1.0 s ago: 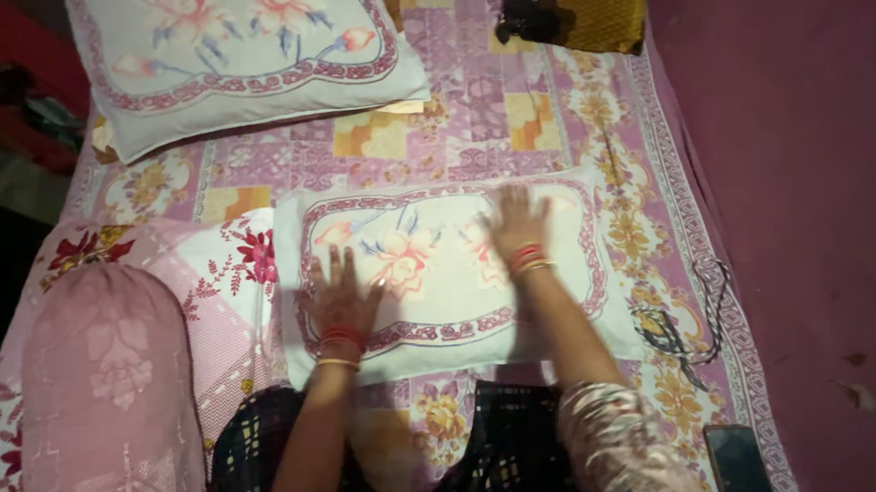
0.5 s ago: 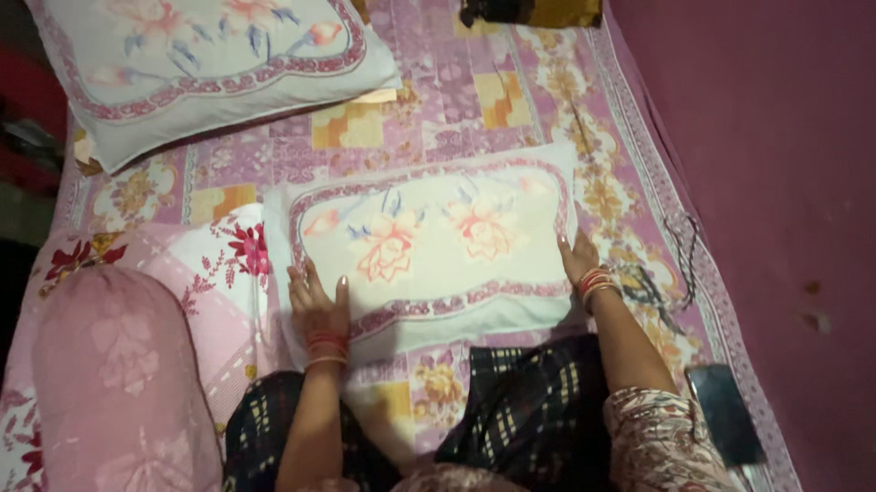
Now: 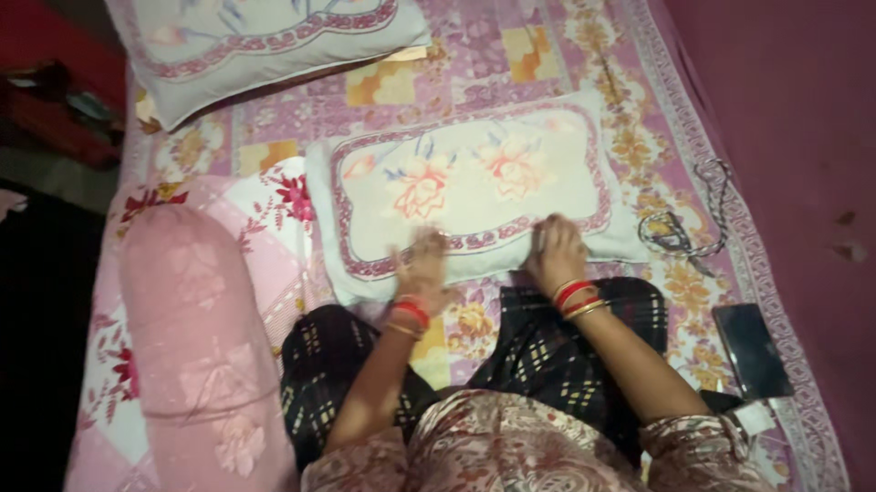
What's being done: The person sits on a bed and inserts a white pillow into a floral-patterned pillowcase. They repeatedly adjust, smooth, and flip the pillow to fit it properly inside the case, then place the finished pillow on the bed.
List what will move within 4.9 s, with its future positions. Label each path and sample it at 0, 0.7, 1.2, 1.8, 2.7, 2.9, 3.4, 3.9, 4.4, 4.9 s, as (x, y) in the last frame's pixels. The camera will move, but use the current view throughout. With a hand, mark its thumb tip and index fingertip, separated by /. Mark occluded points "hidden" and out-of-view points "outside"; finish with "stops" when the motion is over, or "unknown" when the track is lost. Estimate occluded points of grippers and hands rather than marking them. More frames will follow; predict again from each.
white pillow in floral pillowcase: (468, 195) (486, 160) (477, 234) (476, 218) (478, 219) (472, 216) (459, 221) (477, 224) (476, 220) (482, 231)
left hand: (458, 290)/(432, 238) (386, 173)/(392, 143) (407, 152)/(399, 106) (453, 282)/(413, 232) (449, 286)/(421, 236) (442, 281)/(432, 239) (437, 284)/(428, 235) (413, 276)/(406, 233) (437, 283)/(425, 236) (354, 279)/(349, 269)
right hand: (538, 256)/(545, 221) (581, 140)/(568, 134) (528, 125)/(541, 72) (475, 250)/(488, 207) (479, 267)/(473, 245) (473, 256)/(466, 245) (479, 266)/(482, 247) (489, 265)/(483, 249) (513, 254)/(510, 242) (437, 312)/(426, 283)

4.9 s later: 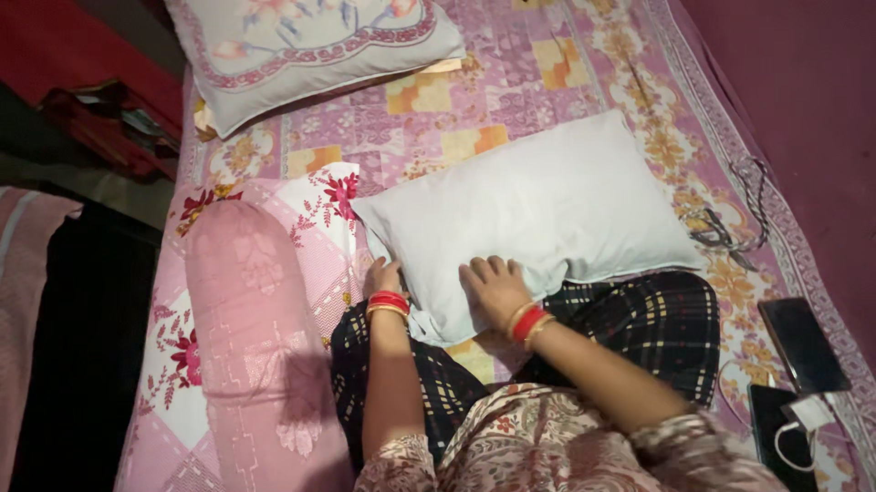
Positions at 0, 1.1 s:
white pillow in floral pillowcase: (520, 219) (534, 238)
left hand: (394, 268)/(389, 258) (426, 254)/(410, 238)
right hand: (479, 292)/(468, 264) (463, 263)/(472, 223)

